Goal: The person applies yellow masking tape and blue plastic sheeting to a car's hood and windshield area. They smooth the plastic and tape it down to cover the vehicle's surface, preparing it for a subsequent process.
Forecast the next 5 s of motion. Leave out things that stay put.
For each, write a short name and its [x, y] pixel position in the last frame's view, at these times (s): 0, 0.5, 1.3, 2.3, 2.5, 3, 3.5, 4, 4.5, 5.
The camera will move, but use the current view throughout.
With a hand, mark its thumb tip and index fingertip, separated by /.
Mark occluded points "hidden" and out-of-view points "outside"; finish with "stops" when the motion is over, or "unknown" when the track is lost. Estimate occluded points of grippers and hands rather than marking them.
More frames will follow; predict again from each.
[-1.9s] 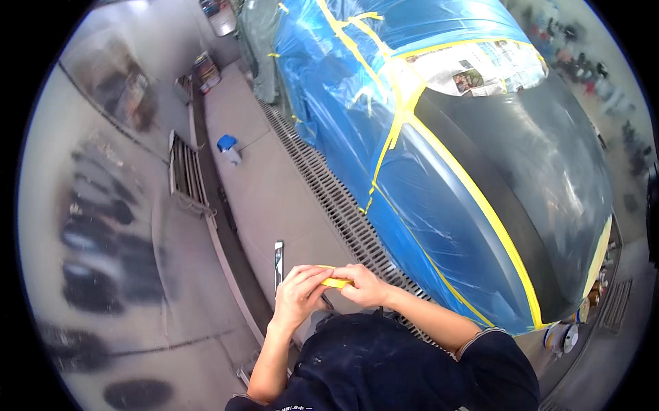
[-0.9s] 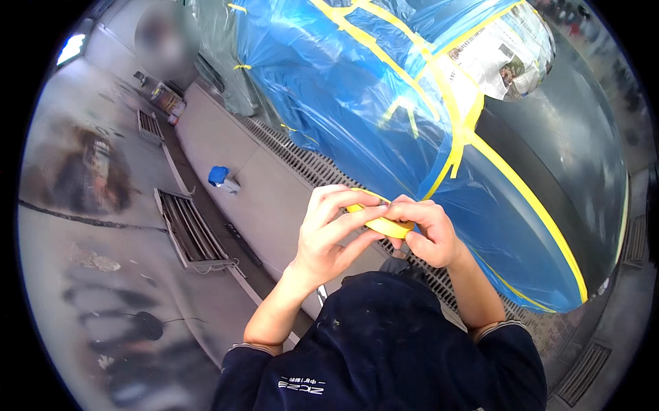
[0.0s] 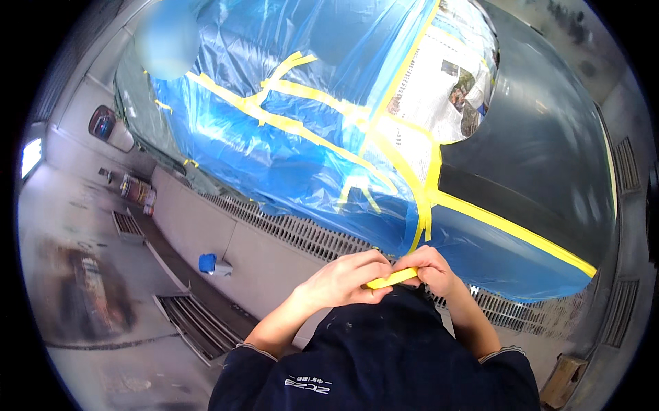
yellow masking tape roll: [392, 277] [398, 271] [390, 252] [399, 240] [395, 226] [319, 226] [329, 224] [343, 205] [361, 224] [391, 202]
left hand: [387, 290]/[386, 278] [389, 282]/[389, 270] [367, 231]/[373, 227] [383, 209]/[388, 195] [379, 202]/[384, 198] [398, 76]/[398, 73] [387, 102]/[393, 91] [360, 146]/[385, 112] [350, 164]/[375, 111] [373, 155]/[374, 152]
right hand: [417, 280]/[392, 277] [418, 276]/[394, 271] [376, 281]/[382, 272] [385, 268]/[390, 256] [376, 255]/[382, 241] [308, 238]/[299, 230] [327, 217]/[332, 204] [321, 227]/[323, 214] [347, 237]/[359, 202] [386, 221]/[409, 186]

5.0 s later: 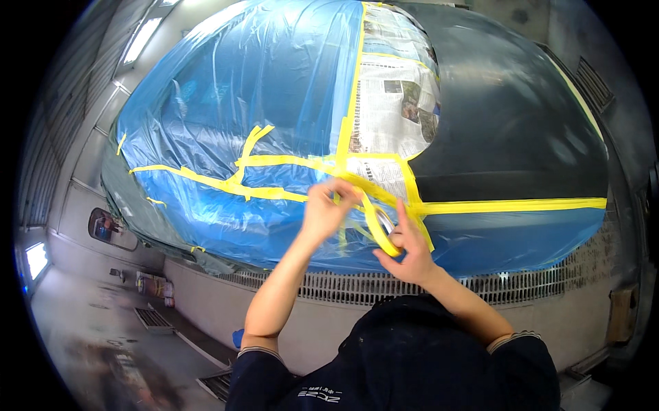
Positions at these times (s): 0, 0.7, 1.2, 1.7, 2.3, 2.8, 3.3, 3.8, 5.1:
yellow masking tape roll: [382, 230] [411, 220] [448, 256] [443, 261] [438, 278] [430, 280] [456, 272] [440, 274] [455, 327]
left hand: [353, 195]/[352, 192] [371, 205]/[385, 185] [394, 230]/[400, 196] [401, 238]/[416, 209] [399, 255]/[427, 232] [410, 254]/[437, 239] [454, 244]/[462, 211] [419, 247]/[411, 214] [453, 320]/[458, 311]
right hand: [384, 248]/[391, 210] [415, 206]/[416, 200] [447, 249]/[446, 243] [443, 255]/[440, 247] [433, 267]/[432, 263] [420, 290]/[426, 279] [444, 283]/[449, 271] [436, 287]/[434, 278] [442, 330]/[457, 311]

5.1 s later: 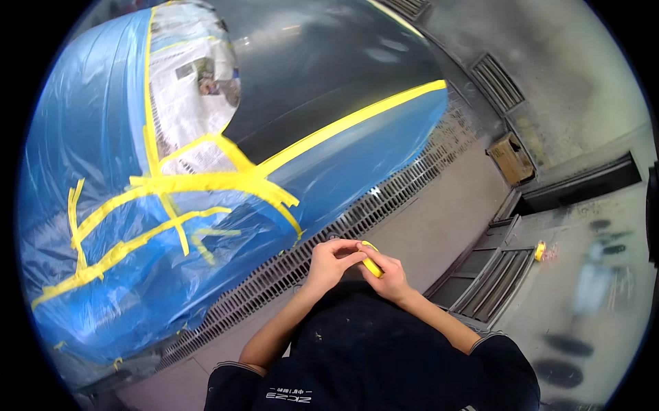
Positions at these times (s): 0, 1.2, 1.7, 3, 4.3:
yellow masking tape roll: [369, 260] [440, 93] hidden [382, 157] [194, 339]
left hand: [362, 256]/[360, 245] [402, 106]/[398, 107] [424, 126]/[414, 100] [373, 230]/[370, 221] [187, 359]/[189, 357]
right hand: [359, 271]/[358, 246] [433, 93]/[435, 91] [430, 94]/[431, 95] [391, 176]/[377, 155] [198, 343]/[193, 337]

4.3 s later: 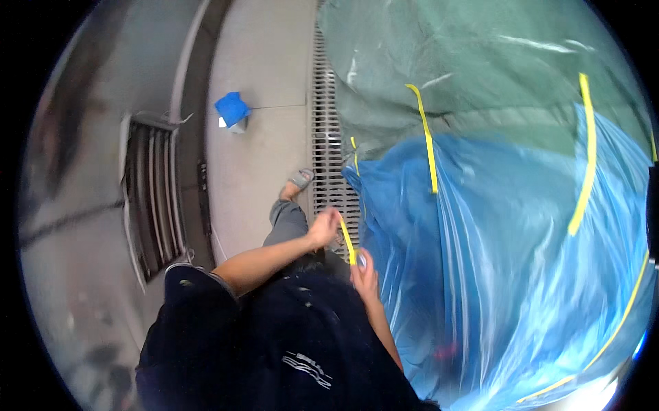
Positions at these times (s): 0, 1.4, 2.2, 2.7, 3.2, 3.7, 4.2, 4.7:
yellow masking tape roll: [358, 263] hidden hidden hidden [307, 335] [281, 364] [284, 398] outside
blue pre-taped masking film roll: hidden hidden [320, 338] [320, 338] [318, 336] [294, 360] [297, 393] outside
left hand: [334, 207]/[333, 209] [391, 183]/[410, 186] [348, 306]/[340, 297] [329, 316]/[338, 308] [344, 345]/[363, 344] [347, 372]/[347, 368] outside/[365, 409] outside
right hand: [353, 272]/[361, 260] [363, 247]/[364, 246] [285, 332]/[281, 331] [288, 342]/[282, 343] [321, 327]/[317, 336] [294, 356]/[293, 358] [296, 393]/[293, 392] outside

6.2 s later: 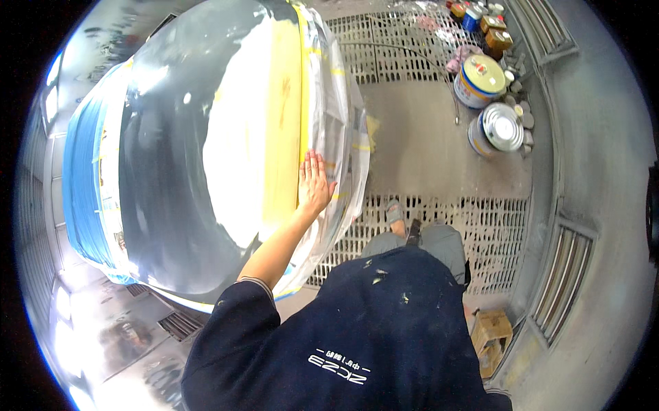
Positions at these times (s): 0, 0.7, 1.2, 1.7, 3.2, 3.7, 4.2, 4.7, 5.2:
yellow masking tape roll: hidden hidden hidden hidden outside [188, 4] outside outside outside
blue pre-taped masking film roll: hidden [513, 134] [486, 69] [437, 3] outside outside outside outside outside
left hand: [334, 180]/[316, 153] [336, 110]/[311, 90] outside unknown
right hand: [456, 296]/[465, 294] [516, 134]/[521, 132] [481, 65]/[488, 68] [427, 1]/[436, 4] outside outside/[197, 0] outside outside outside

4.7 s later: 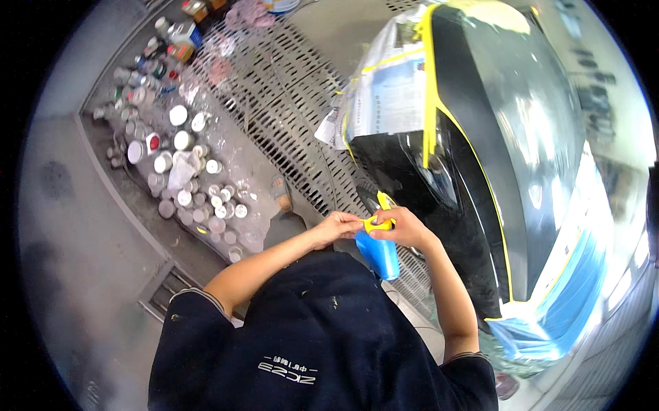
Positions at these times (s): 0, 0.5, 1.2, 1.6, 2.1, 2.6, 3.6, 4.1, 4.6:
yellow masking tape roll: [385, 203] [382, 131] [362, 112] [358, 116] [354, 123] [372, 134] [362, 135] [351, 133] [335, 119]
blue pre-taped masking film roll: [380, 248] [379, 192] [368, 159] [351, 160] [369, 165] [347, 164] [338, 159] [342, 163] [349, 158]
left hand: [362, 224]/[366, 225] [307, 179]/[311, 180] [280, 164]/[279, 168] [272, 156]/[270, 161] [319, 152]/[316, 154] [321, 142]/[320, 144] [320, 145]/[316, 142] [332, 156]/[332, 143] [345, 159]/[341, 144]
right hand: [372, 236]/[379, 227] [366, 179]/[377, 166] [357, 157]/[372, 142] [350, 160]/[363, 144] [354, 159]/[358, 146] [362, 167]/[367, 157] [348, 170]/[350, 160] [337, 169]/[337, 159] [325, 154]/[326, 143]

